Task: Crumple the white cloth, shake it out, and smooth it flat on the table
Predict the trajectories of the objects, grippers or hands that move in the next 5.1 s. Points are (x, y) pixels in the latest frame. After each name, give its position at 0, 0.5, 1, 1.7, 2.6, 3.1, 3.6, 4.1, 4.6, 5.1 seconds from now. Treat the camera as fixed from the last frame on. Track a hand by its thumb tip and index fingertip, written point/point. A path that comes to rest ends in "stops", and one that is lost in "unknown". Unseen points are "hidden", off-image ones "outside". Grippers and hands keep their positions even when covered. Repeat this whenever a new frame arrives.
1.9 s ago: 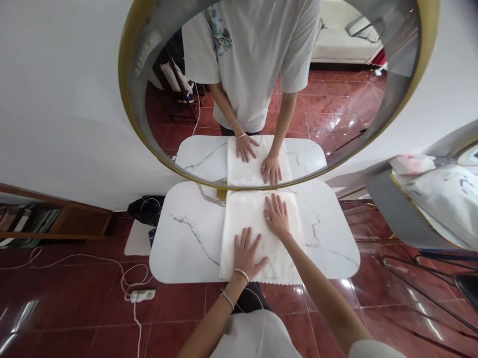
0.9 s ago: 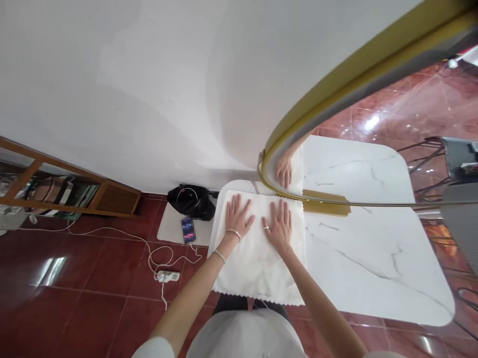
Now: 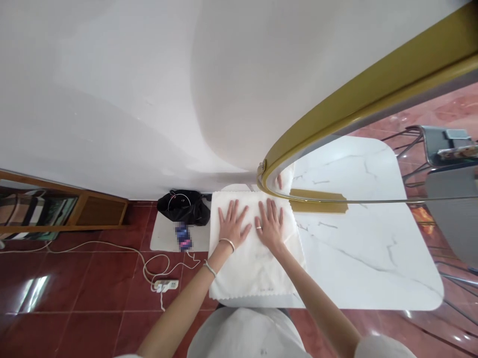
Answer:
white cloth: (254, 246) (252, 221) (248, 243) (279, 259) (250, 261) (366, 297) hidden outside outside hidden
left hand: (249, 224)/(248, 206) (248, 194)/(245, 182) (233, 265)/(231, 246) (258, 266)/(262, 251) (207, 253)/(202, 253) (437, 344)/(386, 289) unknown
right hand: (257, 216)/(260, 201) (254, 188)/(258, 179) (240, 257)/(238, 237) (270, 265)/(271, 248) (251, 293)/(244, 276) (332, 282)/(331, 251) unknown

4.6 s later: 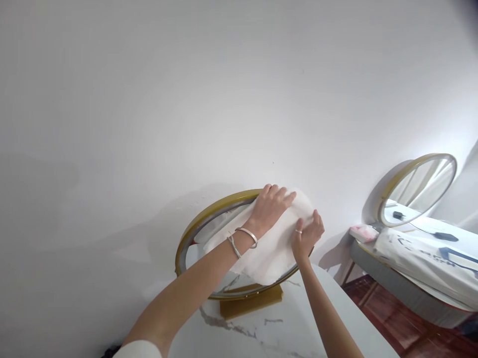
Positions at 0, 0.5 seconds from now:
white cloth: (267, 241) (253, 238)
left hand: (286, 200)/(292, 194) (237, 202)/(240, 195)
right hand: (302, 221)/(315, 211) (279, 206)/(288, 188)

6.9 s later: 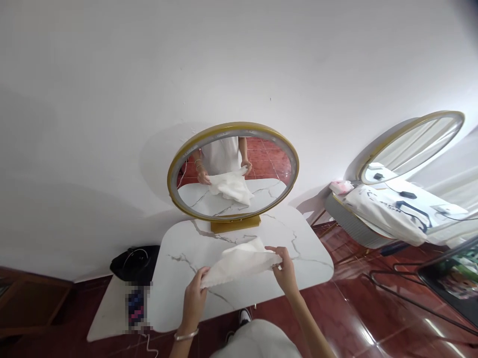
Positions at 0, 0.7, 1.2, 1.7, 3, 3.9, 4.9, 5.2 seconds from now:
white cloth: (239, 263) (246, 297) (265, 277) (316, 222) (296, 252) (283, 237) (287, 236) (290, 242)
left hand: (202, 283)/(207, 269) (189, 275)/(190, 273) (218, 254)/(213, 257) (270, 226)/(263, 229) (271, 233)/(266, 221) (277, 226)/(272, 217) (284, 259)/(281, 242) (283, 249)/(281, 236)
right hand: (276, 269)/(274, 257) (306, 280)/(293, 267) (310, 243)/(305, 245) (363, 212)/(365, 210) (300, 217)/(298, 211) (282, 222)/(280, 212) (295, 231)/(295, 220) (294, 231)/(295, 220)

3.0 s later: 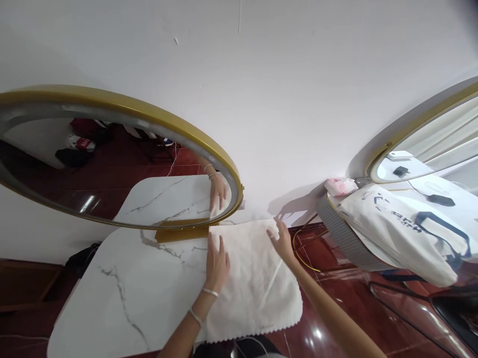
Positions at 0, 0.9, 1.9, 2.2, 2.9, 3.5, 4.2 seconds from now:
white cloth: (250, 278) (244, 253) (249, 253) (250, 261) (253, 273) (247, 278) (204, 287)
left hand: (224, 249)/(222, 234) (238, 238)/(235, 225) (236, 283)/(236, 262) (238, 271)/(238, 253) (241, 277)/(236, 258) (228, 246)/(220, 231) (189, 254)/(180, 241)
right hand: (266, 231)/(270, 221) (248, 232)/(249, 219) (262, 246)/(265, 231) (260, 246)/(265, 231) (266, 275)/(271, 255) (257, 285)/(259, 265) (209, 254)/(211, 237)

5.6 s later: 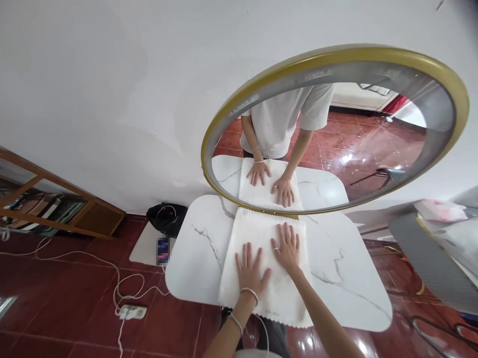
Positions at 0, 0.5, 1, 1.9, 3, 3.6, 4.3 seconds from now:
white cloth: (267, 266) (224, 264) (219, 253) (216, 253) (207, 250) (233, 266) (230, 265)
left hand: (266, 269)/(261, 249) (226, 267)/(222, 249) (213, 223)/(212, 212) (212, 224)/(215, 213) (191, 253)/(188, 238) (220, 260)/(216, 244) (215, 238)/(216, 231)
right hand: (274, 239)/(279, 225) (236, 237)/(238, 222) (227, 228)/(231, 213) (224, 225)/(228, 213) (201, 252)/(203, 233) (229, 280)/(231, 258) (216, 291)/(218, 267)

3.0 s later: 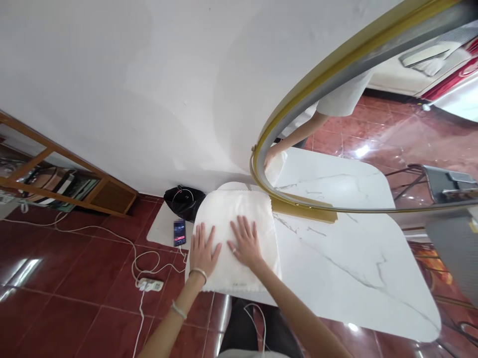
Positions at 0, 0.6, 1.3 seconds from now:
white cloth: (235, 241) (264, 259) (264, 259)
left hand: (218, 243)/(214, 226) (249, 252)/(244, 235) (256, 232)/(252, 224)
right hand: (229, 242)/(231, 223) (261, 274)/(262, 251) (245, 282)/(246, 258)

